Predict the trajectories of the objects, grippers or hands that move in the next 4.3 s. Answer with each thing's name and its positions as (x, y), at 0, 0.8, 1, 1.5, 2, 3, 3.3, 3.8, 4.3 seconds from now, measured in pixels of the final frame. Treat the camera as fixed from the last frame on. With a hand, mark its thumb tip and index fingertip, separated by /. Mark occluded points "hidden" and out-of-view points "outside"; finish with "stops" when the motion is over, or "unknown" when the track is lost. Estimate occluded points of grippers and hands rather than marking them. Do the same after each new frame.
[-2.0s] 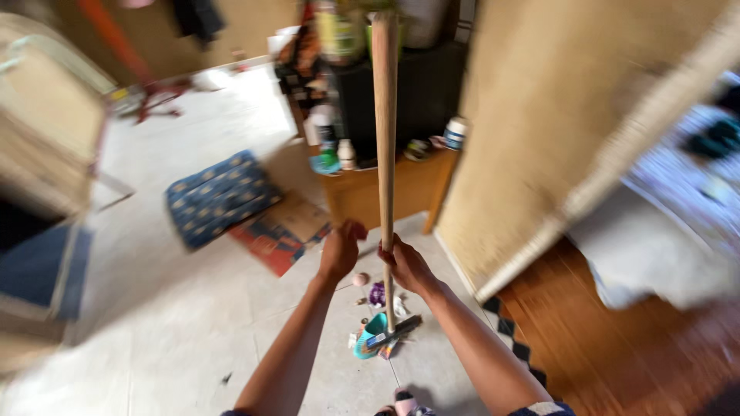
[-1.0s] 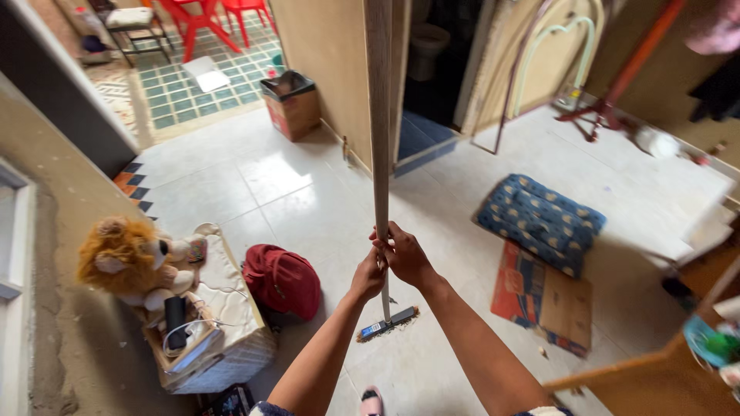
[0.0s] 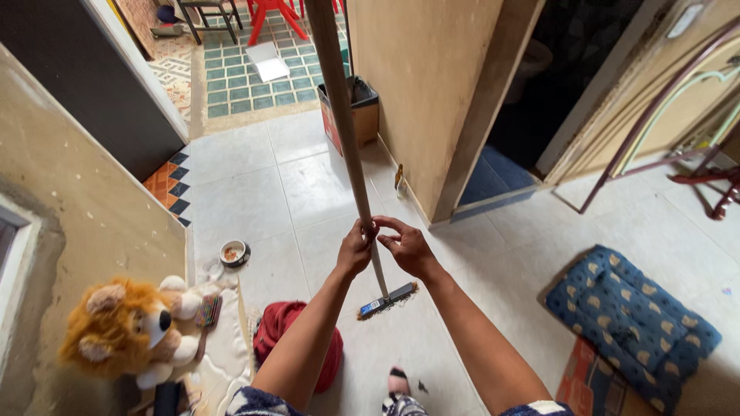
wooden-handled broom: (364, 211) (301, 86) (286, 55) (282, 31) outside outside outside outside outside
left hand: (377, 228)/(373, 222) (312, 82)/(312, 94) (293, 43)/(294, 56) (294, 40)/(294, 48) outside/(295, 6) outside outside/(318, 2) (317, 2)/(319, 4) outside
right hand: (377, 236)/(372, 218) (326, 128)/(324, 123) (314, 111)/(316, 107) (294, 60)/(291, 54) (309, 52)/(311, 50) (326, 20)/(329, 14) (326, 7)/(328, 1) (324, 6)/(326, 1) (339, 2)/(342, 2)

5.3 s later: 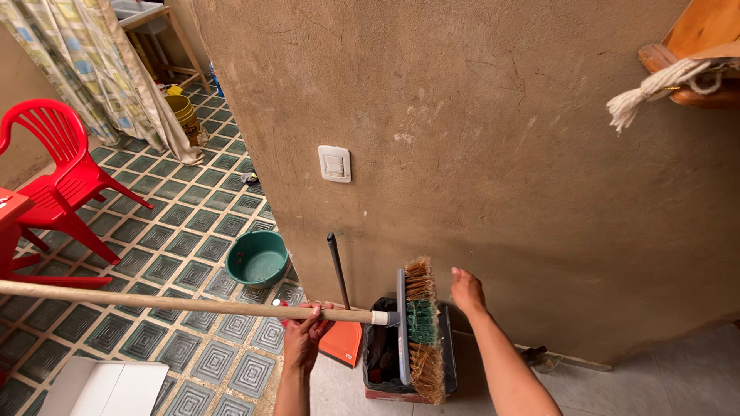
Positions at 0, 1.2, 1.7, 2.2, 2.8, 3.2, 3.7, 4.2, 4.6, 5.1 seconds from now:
wooden-handled broom: (220, 307) (224, 303) (222, 300) (214, 304) (209, 307) (216, 301) (209, 300) (202, 310) (205, 314) (215, 302)
left hand: (315, 309)/(314, 307) (315, 305)/(312, 304) (314, 304)/(313, 303) (303, 301)/(302, 301) (299, 300)/(297, 300) (308, 299)/(305, 297) (305, 300)/(303, 298) (291, 300)/(288, 298) (294, 302)/(292, 300) (310, 298)/(304, 296)
right hand: (455, 266)/(454, 276) (459, 272)/(455, 272) (433, 265)/(436, 280) (448, 275)/(457, 298) (461, 266)/(460, 267) (427, 272)/(428, 276) (424, 278)/(438, 307) (467, 284)/(473, 300) (458, 275)/(461, 282) (433, 282)/(432, 284)

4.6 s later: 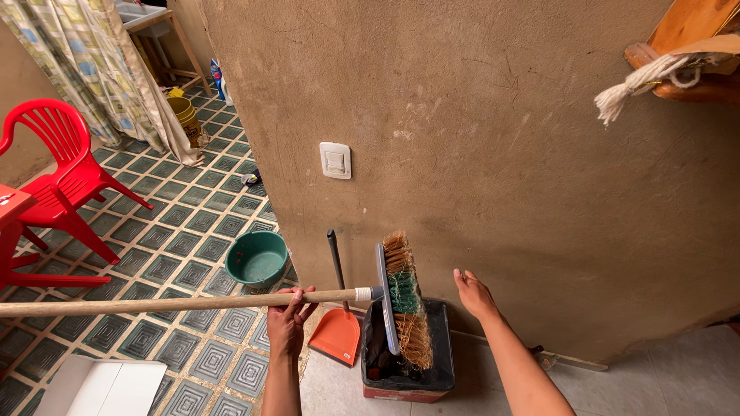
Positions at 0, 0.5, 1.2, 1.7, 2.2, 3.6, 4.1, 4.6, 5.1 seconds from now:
wooden-handled broom: (208, 303) (218, 291) (213, 300) (211, 305) (217, 303) (212, 311) (213, 308) (216, 311) (212, 316)
left hand: (295, 293)/(293, 291) (310, 289)/(305, 287) (301, 288)/(300, 287) (297, 289)/(296, 288) (306, 285)/(304, 284) (294, 287)/(290, 287) stops
right hand: (455, 269)/(458, 276) (431, 276)/(430, 279) (437, 281)/(449, 306) (454, 269)/(454, 270) (424, 280)/(426, 287) (454, 271)/(454, 277) (441, 269)/(432, 265) (436, 275)/(424, 276) (420, 288)/(427, 304)

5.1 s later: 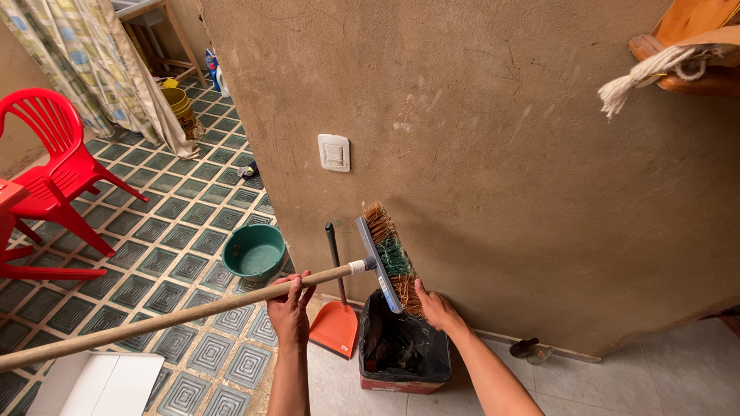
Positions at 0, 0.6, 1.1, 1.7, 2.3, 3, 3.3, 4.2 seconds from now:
left hand: (296, 281)/(290, 280) (292, 278)/(286, 277) (287, 281)/(279, 279) (291, 282)/(285, 281) (304, 284)/(296, 283) (308, 286)/(305, 284) (311, 288)/(306, 286) (296, 293)/(292, 293)
right hand: (419, 281)/(425, 298) (438, 291)/(446, 301) (454, 261)/(452, 279) (441, 286)/(440, 274) (419, 275)/(423, 283) (424, 261)/(436, 285) (414, 268)/(423, 281) (444, 287)/(444, 284)

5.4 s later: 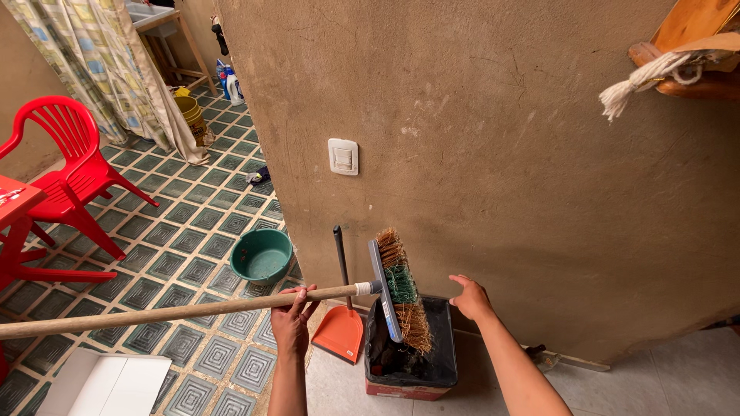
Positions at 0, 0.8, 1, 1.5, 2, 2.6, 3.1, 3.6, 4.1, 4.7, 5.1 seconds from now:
wooden-handled broom: (213, 309) (208, 306) (208, 307) (203, 307) (195, 309) (232, 307) (304, 305) (417, 298) (626, 340) outside outside
left hand: (300, 292)/(297, 292) (296, 291)/(292, 290) (298, 291)/(294, 290) (296, 295)/(292, 291) (280, 298)/(276, 295) (328, 303)/(326, 298) (389, 318)/(393, 309) (516, 362)/(509, 361) outside outside outside
right hand: (451, 299)/(449, 280) (451, 292)/(448, 283) (449, 296)/(443, 277) (414, 308)/(413, 298) (436, 311)/(436, 303) (432, 309)/(432, 302) (487, 350)/(489, 336) (533, 398)/(535, 390) outside outside outside

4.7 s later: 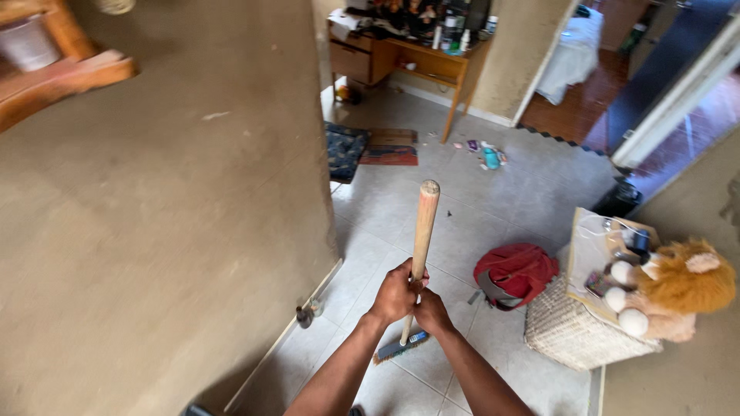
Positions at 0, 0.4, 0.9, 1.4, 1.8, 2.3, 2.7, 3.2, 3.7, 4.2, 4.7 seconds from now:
wooden-handled broom: (419, 263) (444, 230) (475, 183) (507, 143) (527, 114) (561, 89) (596, 80) (623, 64) (635, 39) (645, 26) (669, 10)
left hand: (424, 280)/(425, 276) (448, 229)/(446, 227) (475, 176)/(479, 171) (513, 128)/(515, 124) (535, 100)/(530, 100) (569, 66)/(568, 65) (607, 54)/(608, 51) (636, 41)/(637, 38) (641, 18)/(647, 14) (650, 10)/(656, 6) outside
right hand: (412, 304)/(412, 292) (433, 257)/(429, 252) (459, 208)/(457, 209) (492, 171)/(489, 173) (509, 142)/(514, 137) (542, 120)/(545, 121) (578, 106)/(581, 105) (606, 89)/(607, 89) (620, 60)/(619, 63) (631, 44)/(630, 47) (650, 27)/(654, 27)

